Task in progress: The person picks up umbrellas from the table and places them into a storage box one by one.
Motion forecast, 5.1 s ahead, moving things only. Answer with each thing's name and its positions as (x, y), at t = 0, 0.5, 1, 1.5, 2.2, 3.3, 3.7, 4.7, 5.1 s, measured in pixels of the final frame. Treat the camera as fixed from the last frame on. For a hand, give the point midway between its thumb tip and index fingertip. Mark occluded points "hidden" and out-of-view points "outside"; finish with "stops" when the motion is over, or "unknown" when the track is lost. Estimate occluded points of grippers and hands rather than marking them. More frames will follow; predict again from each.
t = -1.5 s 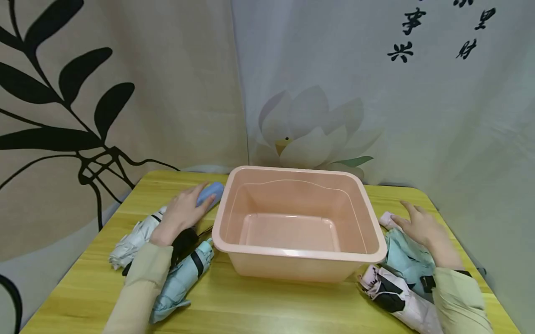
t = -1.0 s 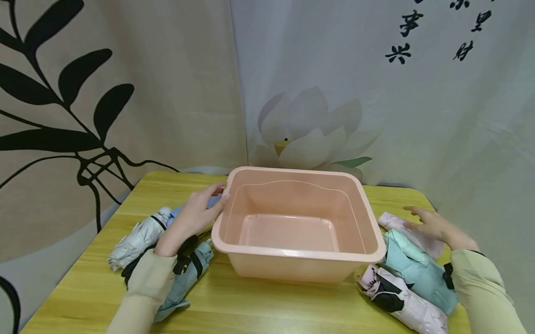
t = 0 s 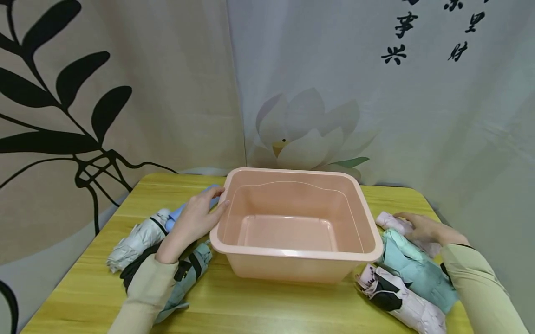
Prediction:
small pale pink folded umbrella: (409, 233) (407, 231) (407, 231) (408, 230) (406, 224) (409, 208) (406, 201) (388, 182) (374, 174)
right hand: (391, 226) (388, 225) (387, 222) (389, 223) (388, 215) (394, 200) (393, 194) (376, 176) (362, 170)

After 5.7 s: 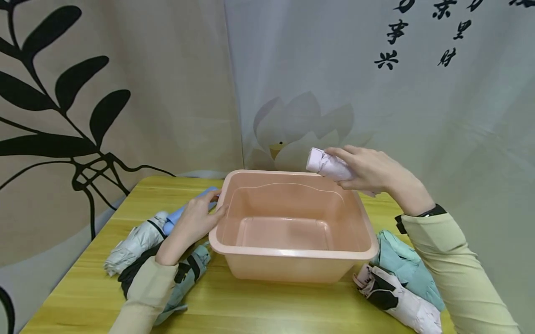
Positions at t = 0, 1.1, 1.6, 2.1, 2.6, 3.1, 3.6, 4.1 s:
small pale pink folded umbrella: (340, 171) (293, 180) (284, 189) (276, 195) (268, 206) (266, 214) stops
right hand: (328, 168) (281, 180) (270, 187) (263, 196) (254, 206) (255, 214) (254, 214) (255, 218)

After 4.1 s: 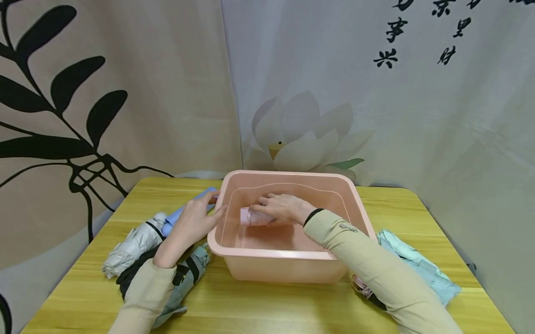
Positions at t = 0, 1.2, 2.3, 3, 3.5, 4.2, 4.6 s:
small pale pink folded umbrella: (267, 217) (269, 232) stops
right hand: (254, 219) (259, 190) (330, 184) (376, 219) (390, 240) (387, 240) (385, 241)

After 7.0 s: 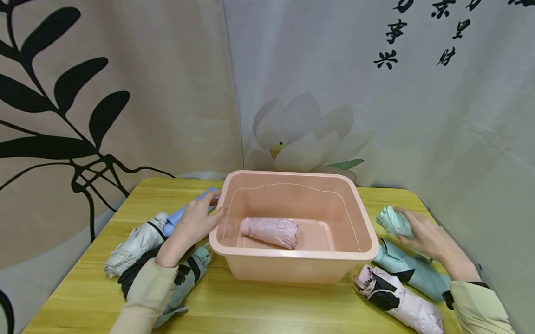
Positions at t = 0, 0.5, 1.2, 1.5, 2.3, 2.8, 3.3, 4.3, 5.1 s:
mint green folded umbrella: (407, 230) (401, 218) (398, 206) (396, 198) (377, 183) (354, 173) (335, 170) (294, 179) (279, 193)
right hand: (390, 223) (387, 214) (384, 203) (381, 194) (366, 181) (343, 174) (321, 169) (279, 178) (264, 194)

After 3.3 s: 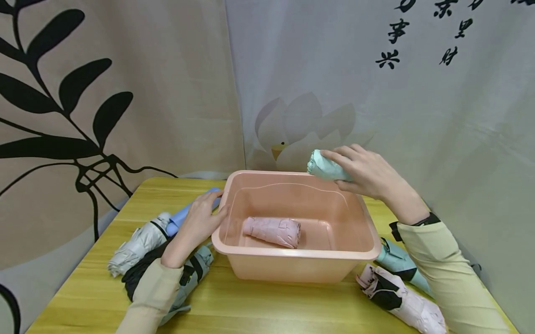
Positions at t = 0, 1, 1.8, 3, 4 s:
mint green folded umbrella: (337, 170) (296, 179) (281, 193) (275, 204) (275, 220)
right hand: (323, 168) (281, 178) (267, 193) (259, 205) (274, 186)

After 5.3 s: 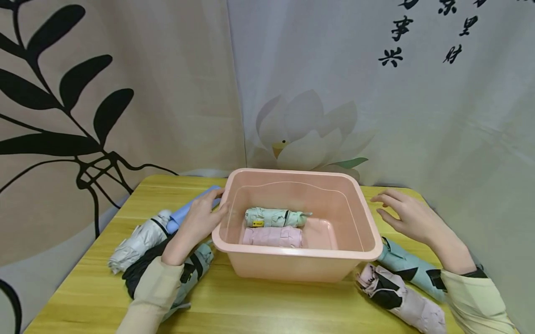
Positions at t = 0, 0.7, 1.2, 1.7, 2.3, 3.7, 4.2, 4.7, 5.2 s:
teal and black folded umbrella: (413, 269) (413, 269) (413, 269) (416, 273) (414, 272) (413, 267) (414, 264) (417, 258) (419, 253)
right hand: (371, 209) (387, 241) (389, 256) (391, 263) (391, 263) (390, 260) (393, 255) (399, 251) (403, 244)

